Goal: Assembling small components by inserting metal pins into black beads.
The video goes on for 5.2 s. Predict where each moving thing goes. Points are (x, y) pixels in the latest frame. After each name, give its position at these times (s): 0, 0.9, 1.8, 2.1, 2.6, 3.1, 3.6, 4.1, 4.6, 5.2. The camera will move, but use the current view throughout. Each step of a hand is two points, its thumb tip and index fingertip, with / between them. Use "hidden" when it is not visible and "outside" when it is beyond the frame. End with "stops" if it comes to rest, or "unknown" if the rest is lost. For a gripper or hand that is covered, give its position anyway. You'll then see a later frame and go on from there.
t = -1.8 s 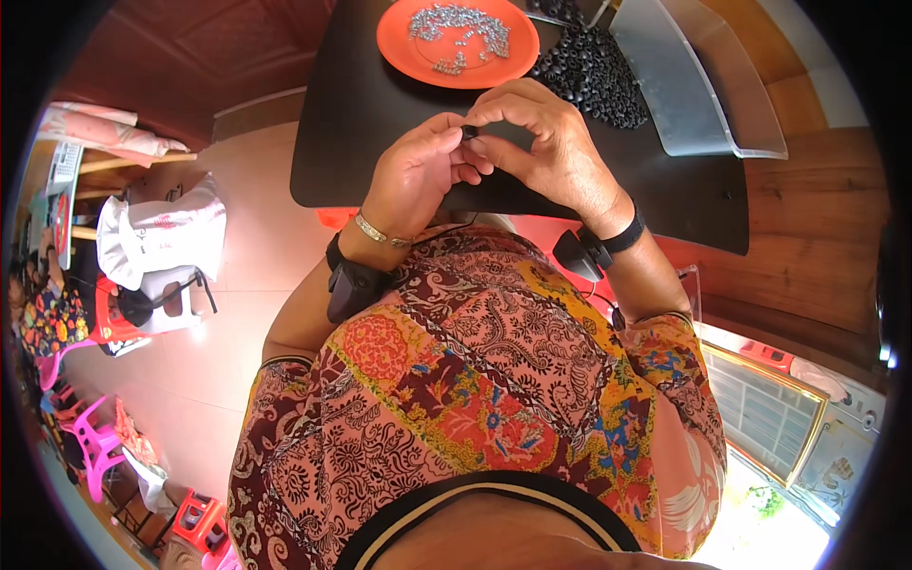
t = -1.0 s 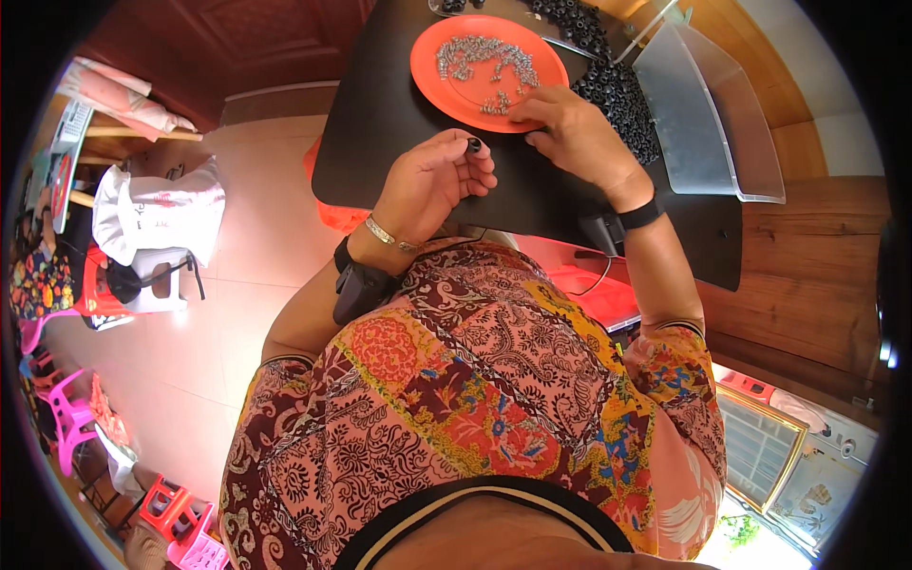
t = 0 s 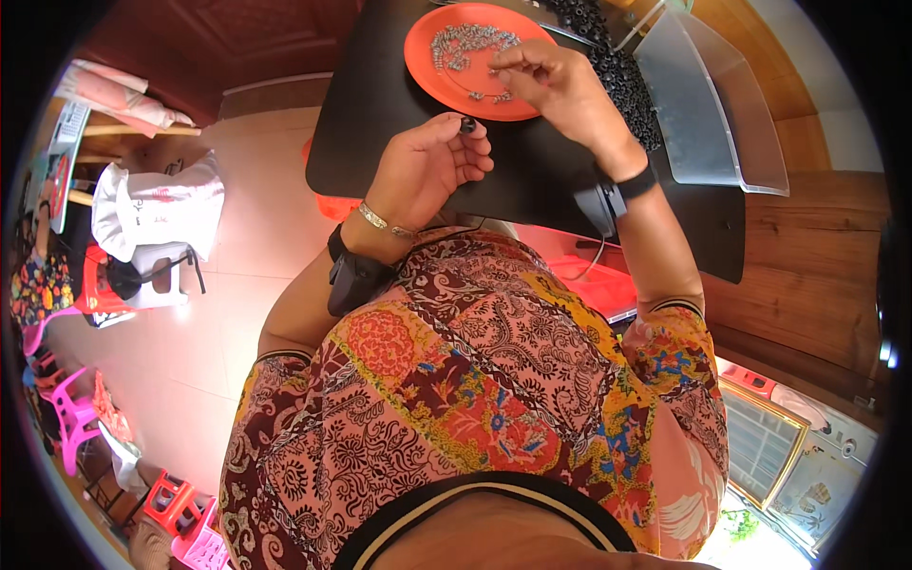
black bead: (467, 124) (488, 147) (486, 140) (489, 141) (500, 138) (504, 139) (510, 137) (508, 138) (513, 134) (515, 134)
small metal pin: (493, 71) hidden (486, 140) (489, 141) (500, 138) (505, 140) (510, 138) hidden hidden hidden
black plastic insert: hidden hidden (577, 110) (585, 108) (527, 114) (513, 126) (521, 126) stops
left hand: (453, 118)/(474, 132) (472, 135)/(499, 145) (472, 132)/(490, 148) (475, 131)/(494, 148) (483, 129)/(502, 142) (489, 128)/(511, 141) (491, 127)/(515, 140) (492, 127)/(515, 139) (495, 128)/(513, 131) (501, 128)/(524, 122)
right hand: (504, 82)/(493, 68) (517, 155)/(515, 137) (584, 117)/(582, 108) (595, 109)/(577, 97) (540, 118)/(524, 104) (524, 134)/(514, 120) (533, 132)/(523, 116) (522, 142)/(517, 120) (511, 150)/(522, 119) (516, 146)/(526, 119)

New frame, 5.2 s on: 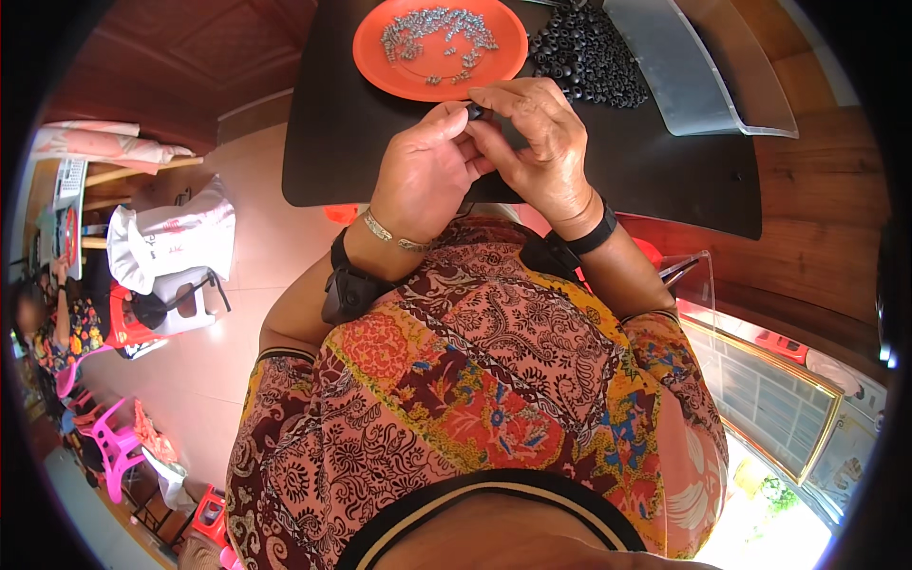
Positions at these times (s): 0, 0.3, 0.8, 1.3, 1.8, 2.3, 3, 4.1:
black bead: (475, 113) (471, 112) (451, 126) hidden hidden hidden hidden hidden
black bead: hidden hidden hidden hidden (566, 69) (526, 87) (474, 120) (449, 123)
left hand: (457, 109)/(482, 98) (455, 109)/(474, 106) (441, 117)/(462, 112) (442, 118)/(469, 123) (446, 123)/(469, 134) (456, 115)/(485, 124) (449, 113)/(481, 111) (430, 121)/(458, 125)
right hand: (480, 124)/(480, 95) (479, 120)/(473, 94) (466, 135)/(455, 112) (697, 9)/outside (562, 72)/(568, 63) (533, 100)/(524, 78) (481, 133)/(479, 106) (482, 111)/(478, 96)

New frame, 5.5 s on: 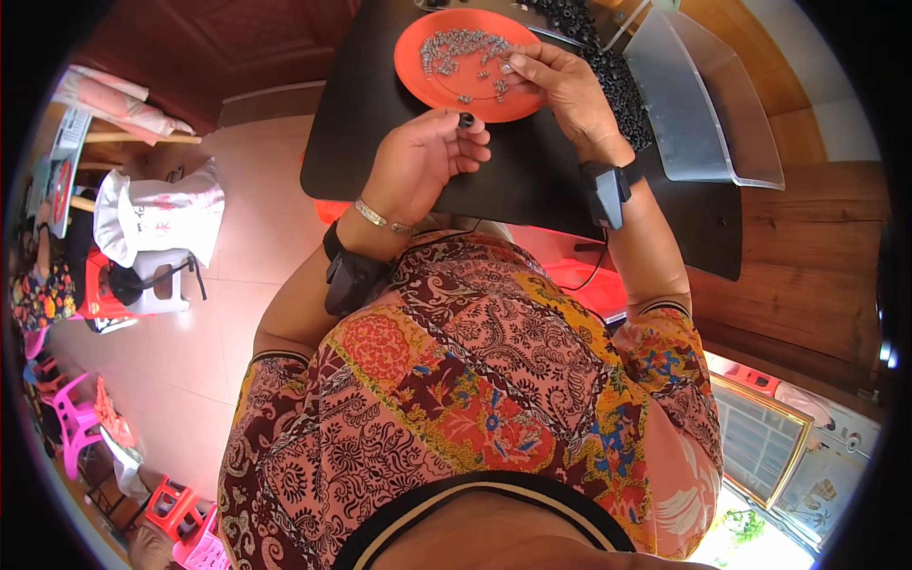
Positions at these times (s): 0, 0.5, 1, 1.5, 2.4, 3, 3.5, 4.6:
black bead: (466, 120) (485, 83) (476, 74) (468, 65) (456, 75) (439, 97) (467, 134) (495, 130)
small metal pin: (506, 67) (487, 66) (490, 60) (493, 54) (464, 76) (439, 97) (467, 134) (495, 130)
black plastic insert: hidden hidden hidden hidden hidden hidden (579, 129) (542, 113)
left hand: (450, 116)/(472, 125) (468, 77)/(489, 81) (491, 90)/(496, 90) (456, 62)/(480, 73) (442, 72)/(464, 83) (420, 94)/(454, 104) (451, 126)/(477, 144) (477, 119)/(504, 141)
right hand: (514, 60)/(503, 57) (493, 55)/(491, 71) (485, 66)/(480, 77) (501, 51)/(493, 56) (474, 77)/(476, 66) (542, 92)/(535, 68) (583, 131)/(592, 129) (554, 110)/(538, 101)

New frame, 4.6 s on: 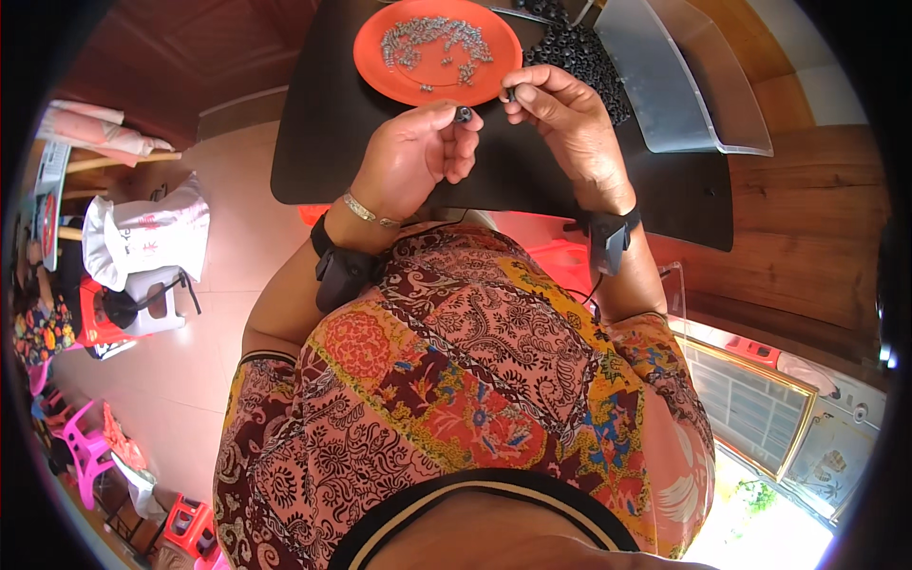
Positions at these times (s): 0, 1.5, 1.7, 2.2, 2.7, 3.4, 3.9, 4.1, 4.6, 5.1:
black bead: (463, 115) (476, 111) (477, 110) (481, 113) (475, 114) stops
black plastic insert: (510, 94) (482, 109) (481, 109) (486, 112) (479, 114) (480, 116) (479, 115) (477, 113) (480, 120) hidden
left hand: (443, 106)/(473, 126) (460, 105)/(477, 107) (460, 106)/(476, 109) (466, 106)/(487, 103) (459, 106)/(487, 105) (461, 106)/(489, 100) (459, 110)/(487, 109) stops
right hand: (523, 90)/(505, 82) (481, 126)/(488, 95) (480, 125)/(489, 94) (486, 122)/(491, 97) (482, 121)/(480, 99) (478, 129)/(486, 101) (487, 121)/(484, 107) (482, 124)/(483, 104) (475, 133)/(485, 105) (484, 127)/(481, 102)

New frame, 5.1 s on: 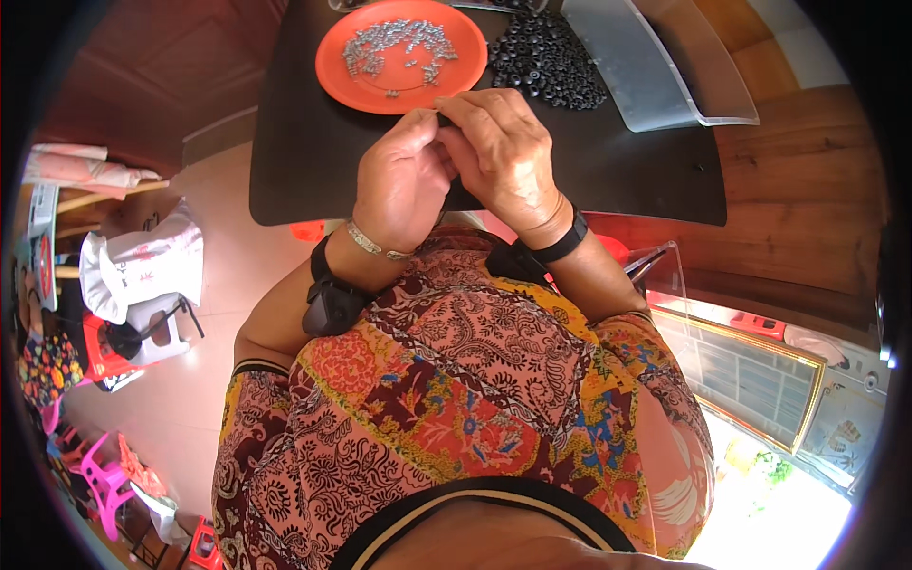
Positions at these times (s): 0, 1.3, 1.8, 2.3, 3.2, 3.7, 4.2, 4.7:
black bead: hidden hidden (473, 104) (444, 120) (373, 123) stops
left hand: (423, 114)/(452, 107) (429, 121)/(452, 133) (431, 116)/(462, 122) (425, 114)/(452, 114) (356, 122)/(374, 129) stops
right hand: (453, 127)/(445, 102) (515, 82)/(524, 73) (479, 117)/(473, 89) (453, 131)/(447, 105) (422, 44)/(398, 29) (453, 59)/(422, 55) (413, 48)/(405, 41) (418, 70)/(423, 61)

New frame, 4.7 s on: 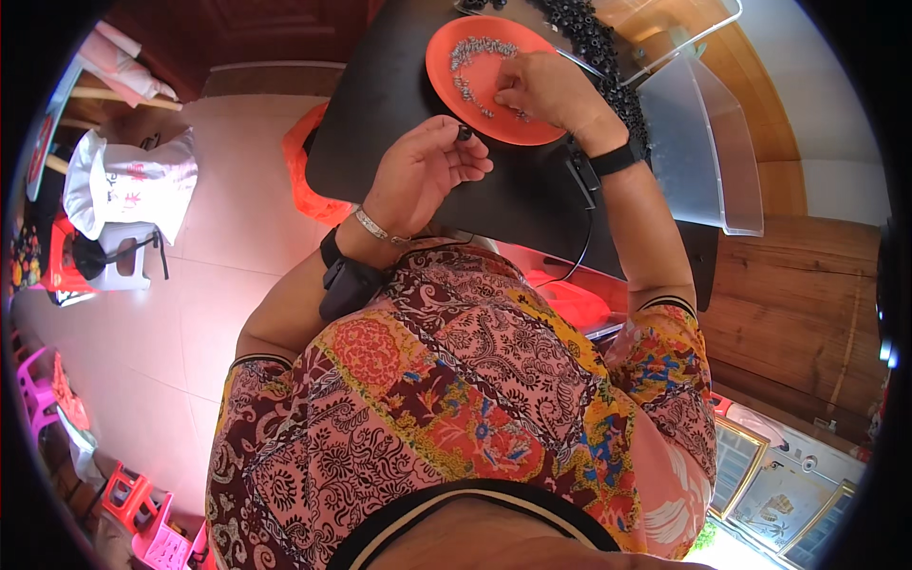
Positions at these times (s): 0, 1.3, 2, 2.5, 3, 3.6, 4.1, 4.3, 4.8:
black bead: (463, 133) (496, 137) (486, 137) (479, 136) (477, 139) (521, 155) (524, 156) (528, 157) (527, 163)
small metal pin: (497, 97) (499, 130) (487, 134) (479, 136) (477, 139) hidden hidden hidden hidden
black plastic insert: hidden hidden hidden hidden (590, 153) (532, 150) (530, 152) (533, 154) (532, 161)
left hand: (449, 126)/(462, 136) (484, 128)/(502, 140) (472, 126)/(495, 134) (467, 130)/(482, 144) (463, 130)/(480, 145) (509, 144)/(527, 158) (512, 148)/(528, 159) (512, 142)/(526, 150) (516, 149)/(525, 163)
right hand: (504, 96)/(509, 89) (507, 137)/(504, 136) (498, 145)/(500, 134) (588, 151)/(591, 137) (594, 168)/(594, 160) (538, 160)/(545, 149) (532, 165)/(547, 151) (525, 175)/(548, 151) (522, 176)/(545, 158)

